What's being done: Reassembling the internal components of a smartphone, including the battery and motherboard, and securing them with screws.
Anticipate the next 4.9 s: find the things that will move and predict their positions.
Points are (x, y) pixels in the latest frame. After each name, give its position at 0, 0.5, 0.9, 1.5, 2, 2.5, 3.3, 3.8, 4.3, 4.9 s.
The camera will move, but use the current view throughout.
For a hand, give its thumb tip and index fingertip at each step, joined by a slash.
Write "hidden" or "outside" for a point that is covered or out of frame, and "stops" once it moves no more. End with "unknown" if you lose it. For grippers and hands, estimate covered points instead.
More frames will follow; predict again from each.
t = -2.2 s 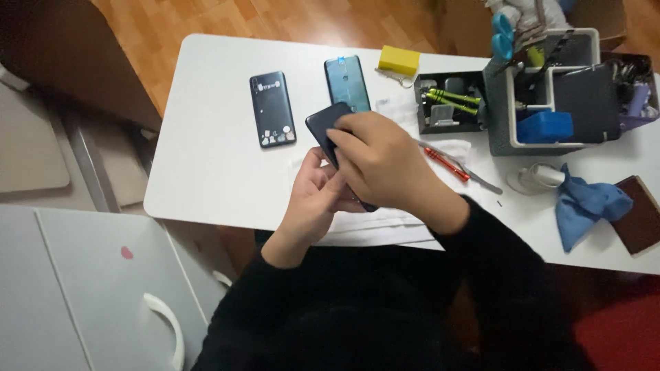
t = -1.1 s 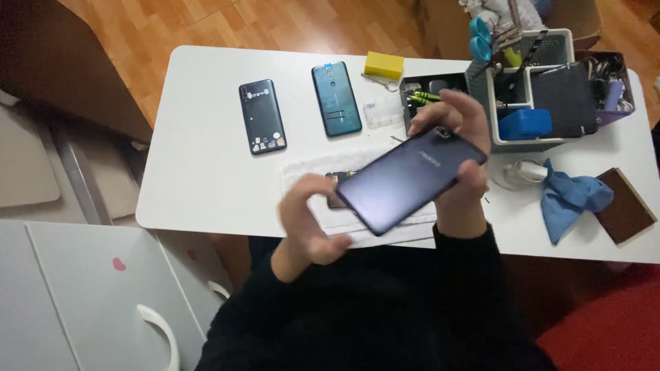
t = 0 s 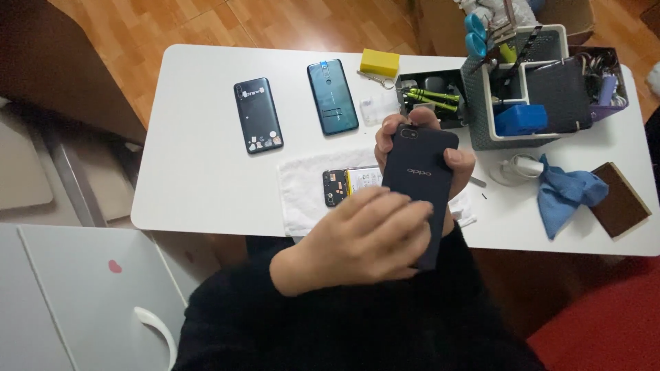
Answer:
dark blue OPPO back cover: (417, 194) (396, 188) (301, 117) (295, 112) stops
opened phone with exposed battery: (361, 185) (361, 185) (361, 185) (361, 185) (372, 180) (371, 177) (372, 174) stops
red precision screwdriver: (427, 146) (427, 146) (427, 146) (427, 146) (427, 146) (427, 146) (427, 146) (427, 146) (428, 143) (437, 126)
left hand: (428, 265)/(424, 227) (390, 240)/(404, 231) (295, 135)/(309, 120) (304, 142)/(307, 126) (355, 222)/(347, 164) (361, 207)/(347, 165) (364, 202)/(348, 161) (355, 204)/(347, 153) (349, 203)/(340, 162) (353, 202)/(345, 162)
right hand: (450, 154)/(418, 116) (423, 148)/(386, 115) (435, 97)/(428, 69) (409, 133)/(410, 118) (411, 151)/(411, 139) (424, 145)/(421, 139) (465, 109)/(446, 112) (445, 144)/(435, 130) (429, 152)/(432, 143) (437, 142)/(444, 132)

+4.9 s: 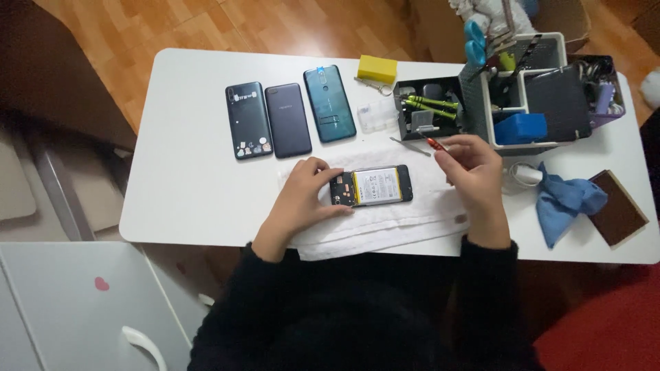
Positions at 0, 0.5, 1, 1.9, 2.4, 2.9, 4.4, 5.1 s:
opened phone with exposed battery: (371, 185) (384, 181) (379, 182) (377, 182) stops
red precision screwdriver: (440, 147) (409, 123) (375, 141) (371, 146) (367, 144) hidden (346, 142) (340, 139)
left hand: (349, 214)/(340, 172) (358, 209)/(355, 166) (344, 205)/(351, 165) (342, 207)/(352, 166) (352, 205)/(355, 162) (379, 177)/(379, 165) (374, 189)/(374, 163) (377, 186)/(380, 164)
right hand: (434, 152)/(441, 142) (398, 123)/(405, 116) (381, 138)/(378, 150) (365, 162)/(368, 165) (366, 161)/(366, 162) (369, 157)/(361, 147) (364, 157)/(356, 154) (363, 156)/(362, 156)

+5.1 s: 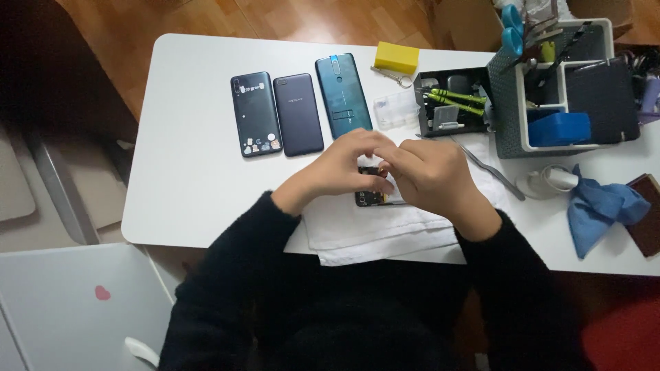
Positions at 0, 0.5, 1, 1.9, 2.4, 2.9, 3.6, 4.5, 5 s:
red precision screwdriver: (384, 169) (386, 168) (384, 169) (386, 169) (384, 170) (387, 167) (386, 171) (386, 176) (385, 184)
left hand: (396, 190)/(401, 166) (385, 179)/(389, 174) (390, 184)/(395, 166) (387, 182)/(388, 171) (388, 183)/(393, 165) (389, 178)/(395, 173) (394, 191)/(399, 174) (392, 195)/(390, 184) (389, 202)/(388, 194)
right hand: (383, 158)/(381, 157) (386, 156)/(378, 155) (386, 157)/(378, 154) (383, 154)/(379, 155) (385, 155)/(378, 154) (385, 155)/(382, 154) (386, 158)/(381, 157) (388, 161)/(381, 162) (383, 177)/(379, 185)

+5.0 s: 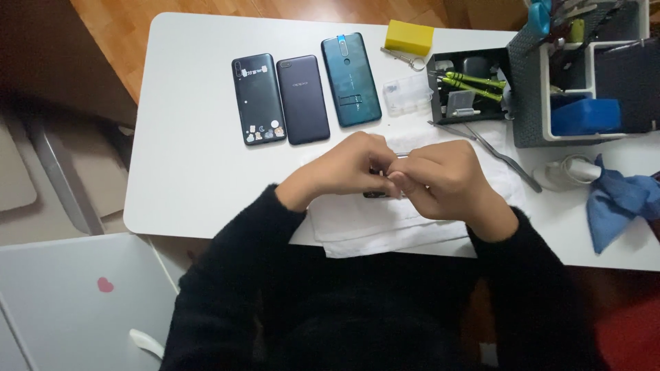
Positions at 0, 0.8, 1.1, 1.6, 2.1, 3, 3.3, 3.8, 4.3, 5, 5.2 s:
red precision screwdriver: (394, 177) (389, 179) (389, 178) (391, 175) (397, 172) (398, 172) (408, 169) (489, 187) stops
small silver magnet block: hidden hidden hidden hidden hidden hidden hidden hidden hidden (443, 120) (393, 167)
left hand: (398, 195)/(397, 187) (400, 189)/(395, 179) (402, 193)/(397, 187) (401, 187)/(401, 170) (401, 190)/(398, 179) (401, 188)/(405, 179) (405, 180)/(411, 169) (367, 124)/(375, 130) (363, 118)/(368, 114) (369, 117)/(370, 114) (373, 120)/(370, 115)
right hand: (393, 170)/(387, 179) (396, 167)/(389, 172) (399, 166)/(390, 171) (396, 163)/(388, 165) (399, 162)/(389, 162) (400, 162)/(389, 162) (406, 152)/(401, 158) (456, 148)/(473, 159) (457, 121)/(462, 104) (434, 130)/(435, 117) (393, 177)/(388, 166)

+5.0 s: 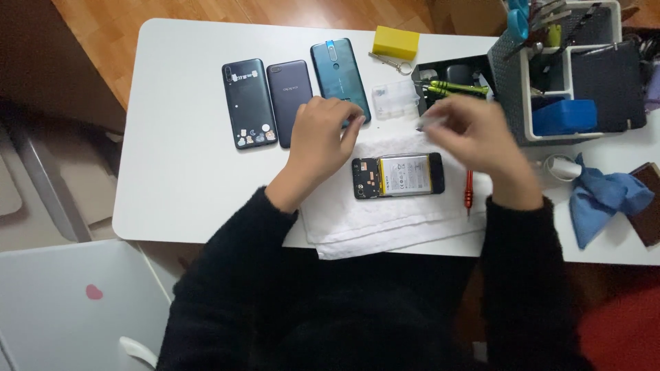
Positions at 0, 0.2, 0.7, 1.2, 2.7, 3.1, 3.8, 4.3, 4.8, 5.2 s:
small silver magnet block: (430, 122) (383, 168) (385, 185) (385, 187) (401, 134) (400, 132) (400, 132) (402, 132) (471, 87) (459, 95)
left hand: (358, 120)/(359, 117) (362, 123)/(359, 118) (362, 123)/(359, 119) (364, 125)/(361, 119) (391, 145)/(396, 141) (391, 143)/(394, 141) (394, 144)/(397, 140) (390, 142)/(396, 141) (397, 126)/(395, 129) (409, 102)/(410, 107)
right hand: (421, 131)/(422, 119) (383, 178)/(378, 167) (388, 193)/(384, 184) (388, 194)/(381, 187) (404, 140)/(403, 134) (404, 138)/(402, 133) (404, 136)/(402, 131) (405, 136)/(405, 130) (475, 93)/(475, 93) (464, 99)/(467, 100)

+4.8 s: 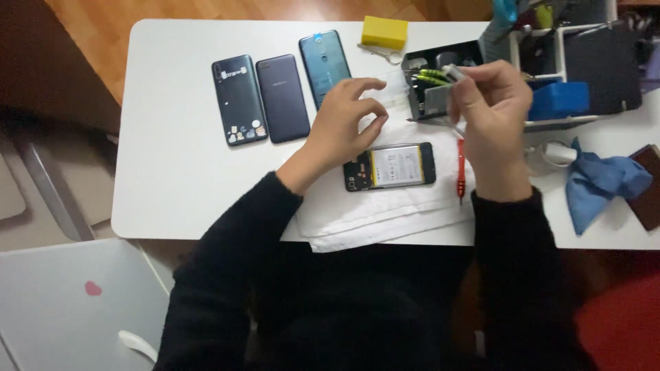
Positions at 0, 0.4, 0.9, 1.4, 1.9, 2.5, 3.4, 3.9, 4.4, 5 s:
small silver magnet block: (455, 74) (443, 83) (444, 79) (445, 86) hidden hidden hidden hidden hidden hidden
black motherboard cover plate: (358, 172) (358, 172) (358, 172) (358, 172) (358, 172) (356, 170) (315, 98) (288, 104) stops
left hand: (384, 117)/(382, 120) (398, 92)/(398, 97) (397, 87)/(397, 92) (391, 95)/(393, 91) (350, 200)/(357, 153) (357, 194)/(357, 149) (306, 79)/(309, 80) (283, 78)/(285, 78) (281, 83)/(275, 73) (353, 146)/(360, 144)
right hand: (458, 80)/(460, 80) (447, 87)/(452, 88) (449, 84)/(452, 84) (444, 93)/(449, 86) (429, 106)/(429, 99) (386, 142)/(382, 137) (382, 145)/(382, 134) (396, 181)/(388, 138) (394, 197)/(385, 147) (389, 150)/(387, 143)

